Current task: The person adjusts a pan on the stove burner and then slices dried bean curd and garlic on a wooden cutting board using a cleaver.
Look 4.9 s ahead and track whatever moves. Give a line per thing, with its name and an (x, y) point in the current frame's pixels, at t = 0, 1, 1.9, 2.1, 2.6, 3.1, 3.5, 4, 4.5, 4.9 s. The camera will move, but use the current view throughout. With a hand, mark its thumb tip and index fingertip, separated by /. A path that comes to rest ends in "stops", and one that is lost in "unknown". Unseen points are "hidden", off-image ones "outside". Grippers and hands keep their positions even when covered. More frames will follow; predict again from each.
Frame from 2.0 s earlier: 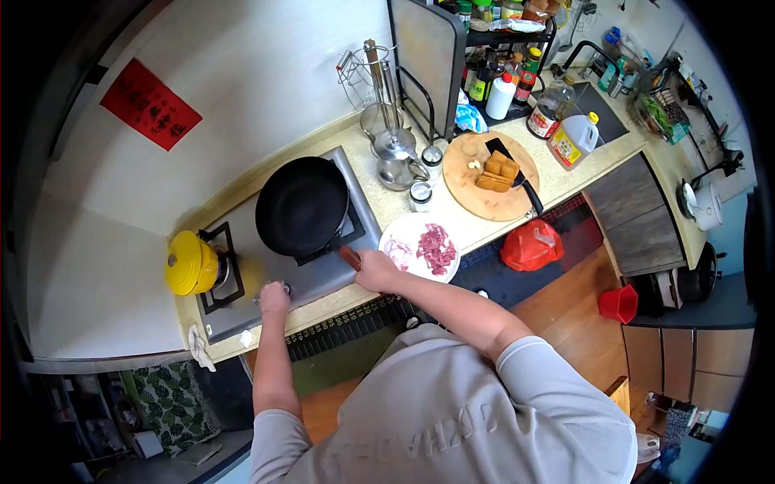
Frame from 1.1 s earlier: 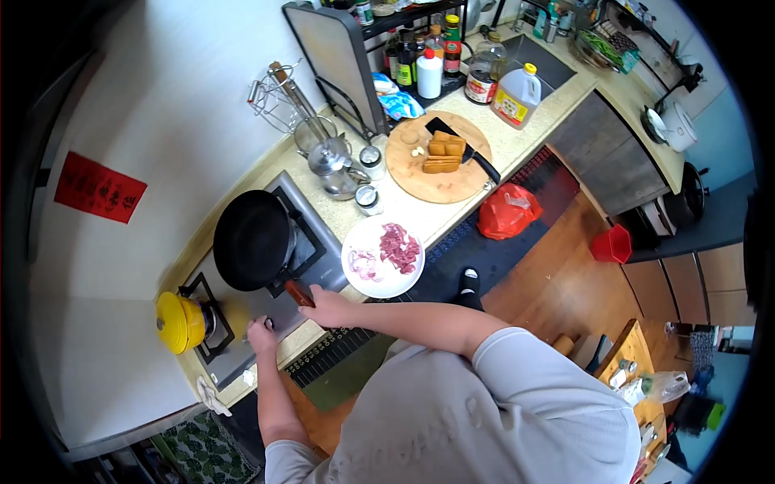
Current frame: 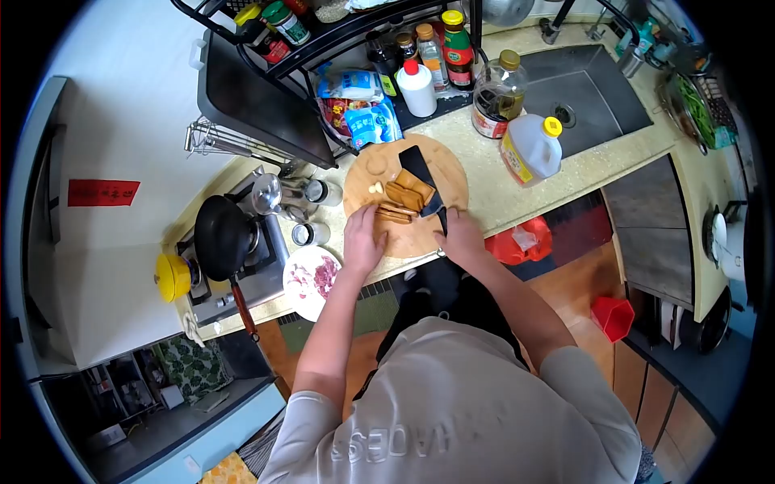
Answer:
cleaver with black handle: (424, 179) (407, 213) (416, 210) (416, 215) (412, 219) (400, 223) stops
stack of brown dried bean curd: (394, 214) (379, 229) (392, 226) (394, 225) (393, 226) (398, 230) stops
left hand: (383, 233)/(374, 206) (385, 242)/(380, 226) (393, 238)/(380, 222) (395, 238)/(382, 221) (402, 236)/(381, 226) (398, 235)/(403, 245) (396, 236)/(400, 245) (398, 229)/(387, 218) (395, 227)/(385, 218) (389, 221)/(388, 234)
right hand: (439, 234)/(451, 216) (448, 246)/(452, 235) (451, 238)/(458, 232) (448, 244)/(455, 237) (440, 254)/(443, 246) (429, 256)/(427, 241) (436, 252)/(435, 243) stops

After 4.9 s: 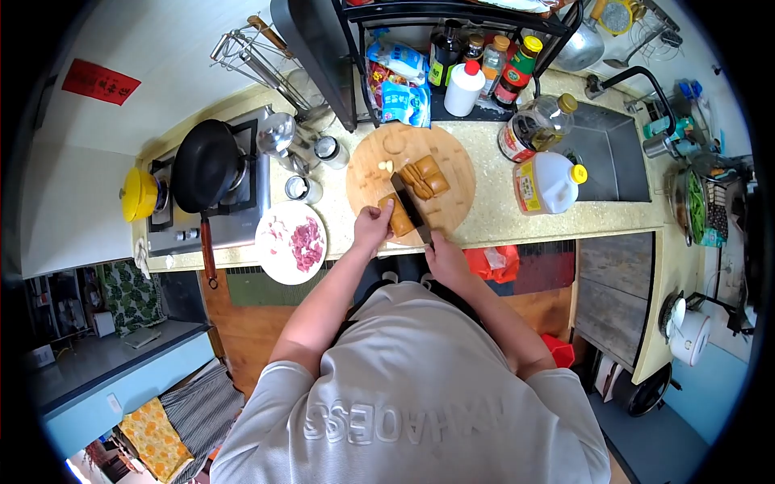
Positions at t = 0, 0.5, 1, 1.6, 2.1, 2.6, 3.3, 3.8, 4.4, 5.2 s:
cleaver with black handle: (409, 204) (414, 205) (425, 199) (420, 214) (411, 205) (410, 207) (416, 205) stops
left hand: (392, 202)/(385, 215) (414, 220)/(382, 205) (396, 220)/(388, 195) (400, 218)/(384, 202) (394, 209)/(396, 222) (392, 225)/(402, 204) (394, 225)/(407, 210) (368, 195)/(367, 173) (389, 216)/(405, 203) (388, 225)/(407, 207)
right hand: (428, 246)/(433, 241) (429, 245)/(434, 238) (449, 234)/(452, 231) (436, 248)/(439, 244) (430, 240)/(434, 235) (434, 237)/(437, 238) (436, 234)/(439, 235) (438, 238)/(441, 239) stops

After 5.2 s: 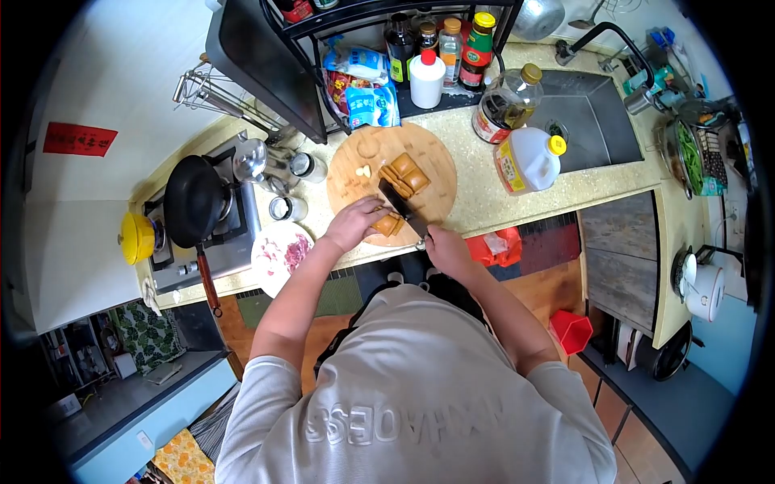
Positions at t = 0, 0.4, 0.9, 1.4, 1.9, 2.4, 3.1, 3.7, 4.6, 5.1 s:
cleaver with black handle: (401, 204) (401, 208) (442, 226) (418, 224) (399, 212) (386, 208) (385, 214) (383, 208) (387, 215) (384, 206)
piece of brown dried bean curd: hidden (357, 189) (407, 166) stops
left hand: (374, 230)/(389, 209) (353, 201)/(353, 176) (396, 169)/(414, 157) (369, 202)/(359, 188) (400, 233)/(374, 203) (384, 224)/(382, 211) stops
right hand: (427, 237)/(431, 237) (429, 239)/(434, 240) (463, 264)/(465, 262) (449, 259)/(451, 255) (429, 239)/(432, 239) (423, 236)/(423, 231) (420, 246)/(420, 241) (416, 235)/(418, 234) (421, 245)/(423, 245) (416, 234)/(415, 230)

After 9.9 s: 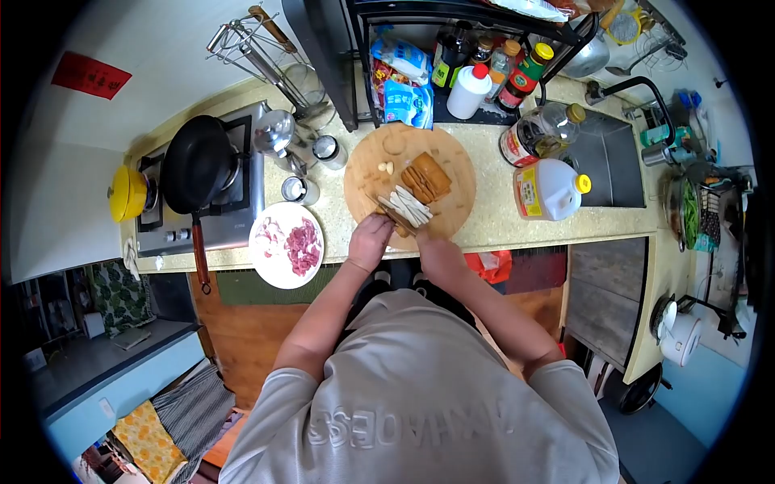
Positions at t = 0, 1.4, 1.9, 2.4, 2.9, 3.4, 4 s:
left hand: (393, 228)/(393, 224) (388, 230)/(395, 222) (375, 239)/(383, 228) (382, 240)/(390, 225) (387, 234)/(393, 218) (386, 231)/(394, 218) (382, 218)/(387, 213)

